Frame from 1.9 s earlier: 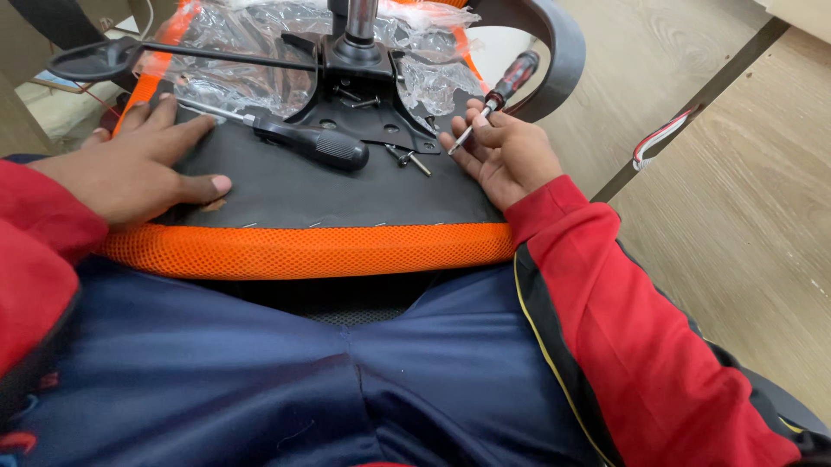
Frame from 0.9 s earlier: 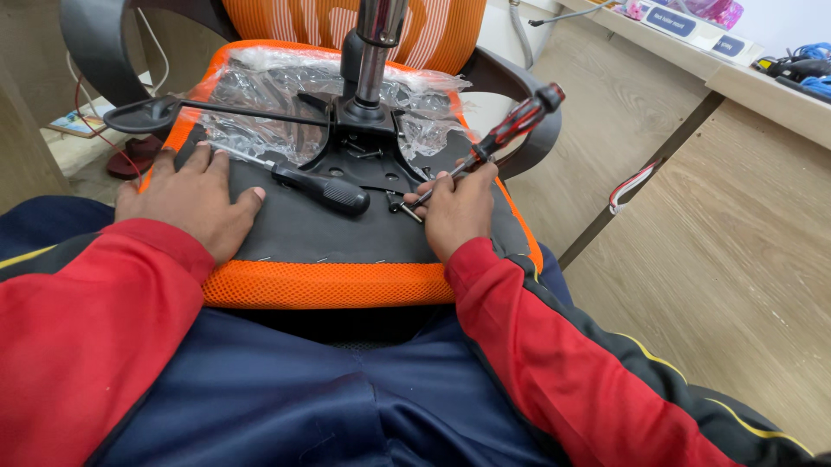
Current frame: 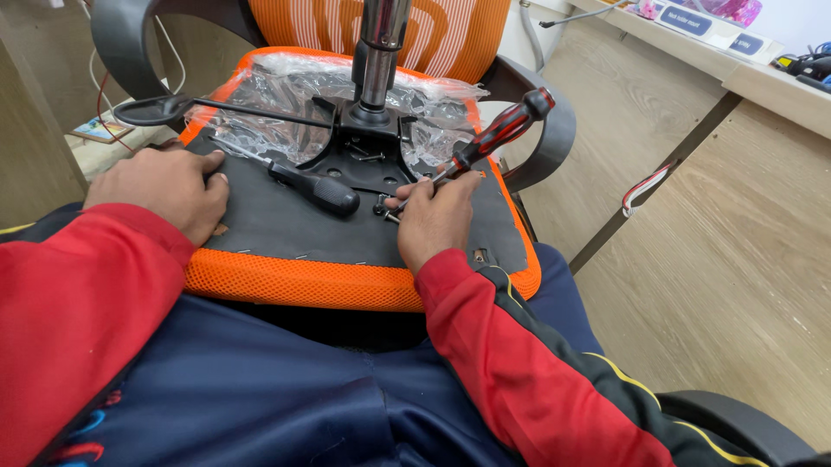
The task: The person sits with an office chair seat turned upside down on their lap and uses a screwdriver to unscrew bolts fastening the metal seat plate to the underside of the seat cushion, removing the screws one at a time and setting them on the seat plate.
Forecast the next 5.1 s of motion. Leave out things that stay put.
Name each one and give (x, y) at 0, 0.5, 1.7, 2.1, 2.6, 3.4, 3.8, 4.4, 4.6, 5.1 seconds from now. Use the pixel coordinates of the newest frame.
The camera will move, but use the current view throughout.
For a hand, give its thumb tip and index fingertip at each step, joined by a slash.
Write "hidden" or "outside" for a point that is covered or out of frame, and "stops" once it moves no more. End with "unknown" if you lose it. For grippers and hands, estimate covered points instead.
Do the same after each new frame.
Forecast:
red and black screwdriver: (473, 153) (463, 136) (442, 159) stops
silver bolt: (392, 217) (392, 217) (436, 202) (473, 221) (487, 240) (486, 240) (490, 243) (483, 237) (486, 234) (492, 236)
left hand: (216, 171)/(209, 173) (226, 183)/(214, 151) (239, 181)/(243, 145) (265, 199)/(256, 156) (279, 200)/(237, 154) unknown
right hand: (427, 179)/(438, 173) (457, 166)/(459, 168) (436, 185)/(426, 184) (476, 214)/(463, 197) (492, 244)/(489, 237) (489, 243)/(488, 235) (486, 251)/(481, 241) (481, 250)/(474, 237) stops

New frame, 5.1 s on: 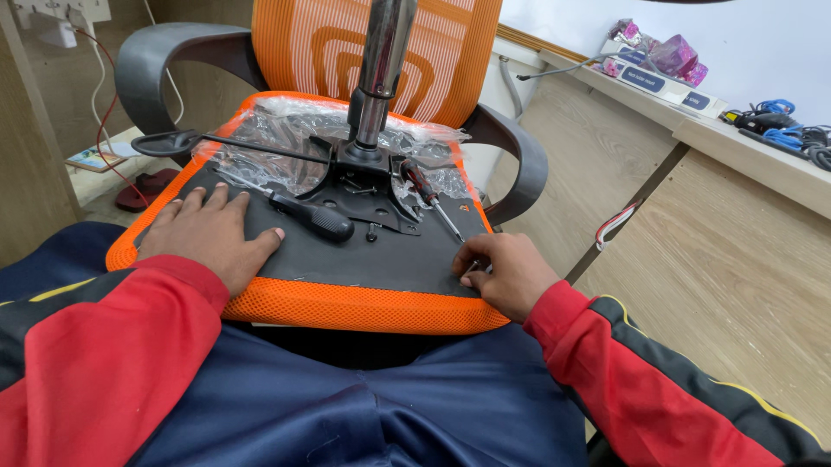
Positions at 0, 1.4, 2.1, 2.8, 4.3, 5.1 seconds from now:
right hand: (466, 278)/(459, 268) (465, 282)/(467, 275) (468, 277)/(464, 269) (468, 276)/(461, 267) (456, 279)/(456, 258) (444, 223)/(456, 212)

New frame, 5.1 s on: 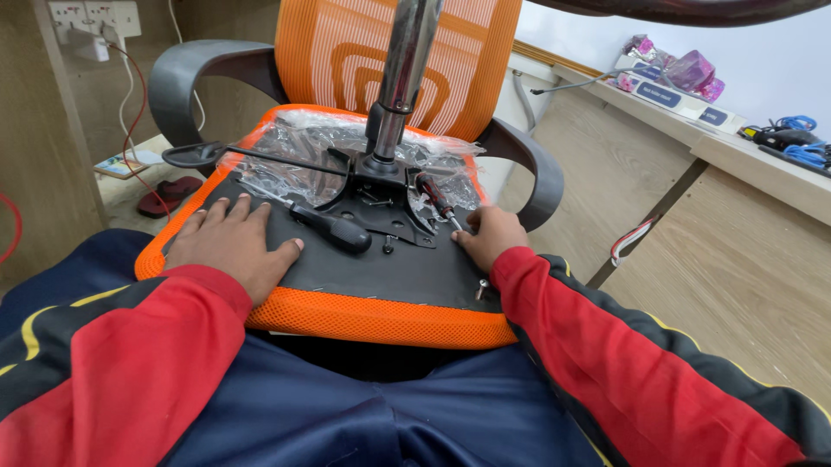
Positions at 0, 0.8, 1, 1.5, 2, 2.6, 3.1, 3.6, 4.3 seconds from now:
red and black screwdriver: (445, 211) (512, 187) (543, 194) (545, 212) (537, 202) (500, 197) (531, 201) (529, 205) (525, 211)
left hand: (297, 245)/(261, 201) (299, 249)/(254, 192) (331, 233)/(299, 181) (480, 308)/(470, 291) (476, 337)/(474, 295) (474, 356)/(485, 308) (470, 349)/(482, 308) (478, 320)/(478, 310) (458, 358)/(484, 305)
right hand: (458, 236)/(470, 226) (508, 210)/(500, 225) (517, 217)/(504, 229) (500, 255)/(506, 236) (492, 260)/(501, 242) (484, 248)/(485, 231) (492, 243)/(500, 229) (500, 238)/(497, 232) (485, 251)/(499, 249)

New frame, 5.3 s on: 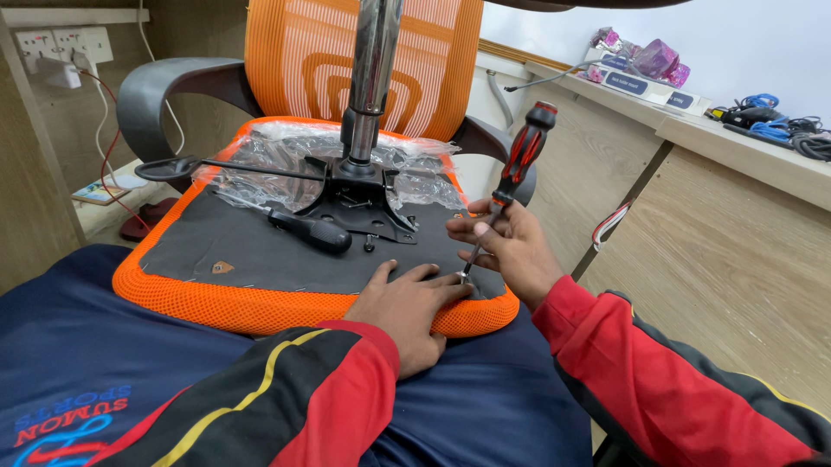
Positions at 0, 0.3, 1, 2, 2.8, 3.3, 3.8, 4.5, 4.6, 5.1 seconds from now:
red and black screwdriver: (504, 195) (492, 192) (498, 191) (501, 195) (492, 195) (503, 201) (485, 194) (493, 197) stops
left hand: (437, 341)/(468, 286) (439, 341)/(467, 287) (438, 340)/(468, 287) (353, 257)/(326, 201) (353, 261)/(335, 209) stops
right hand: (479, 226)/(472, 212) (473, 229)/(471, 217) (470, 234)/(480, 229) (477, 236)/(475, 223) (473, 242)/(472, 235) (473, 243)/(471, 224) (468, 241)/(469, 233) (470, 231)/(475, 221) (476, 227)/(474, 218) (479, 235)/(480, 225)

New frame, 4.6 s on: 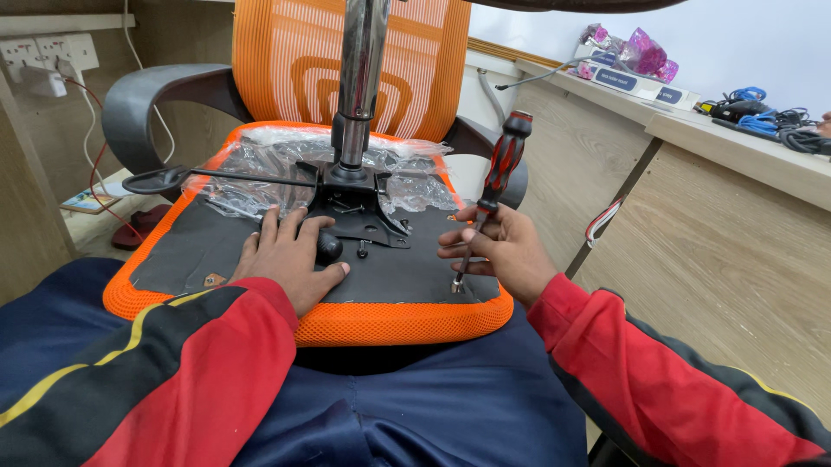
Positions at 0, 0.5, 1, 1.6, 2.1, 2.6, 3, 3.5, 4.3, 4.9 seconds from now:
right hand: (465, 231)/(463, 222) (468, 239)/(469, 229) (468, 245)/(462, 225) (461, 242)/(467, 231) (461, 241)/(456, 234) (467, 245)/(466, 236) (466, 246)/(461, 236) (465, 253)/(457, 237) (465, 247)/(459, 237) (460, 256)/(462, 248)

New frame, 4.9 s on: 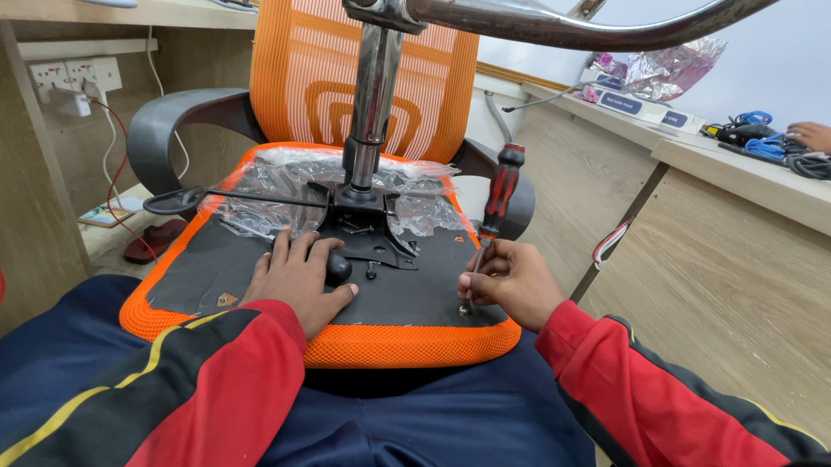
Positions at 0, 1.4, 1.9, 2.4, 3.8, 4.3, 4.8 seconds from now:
red and black screwdriver: (490, 228) (480, 229) (476, 231) (476, 230) (472, 233) (473, 233) (485, 234)

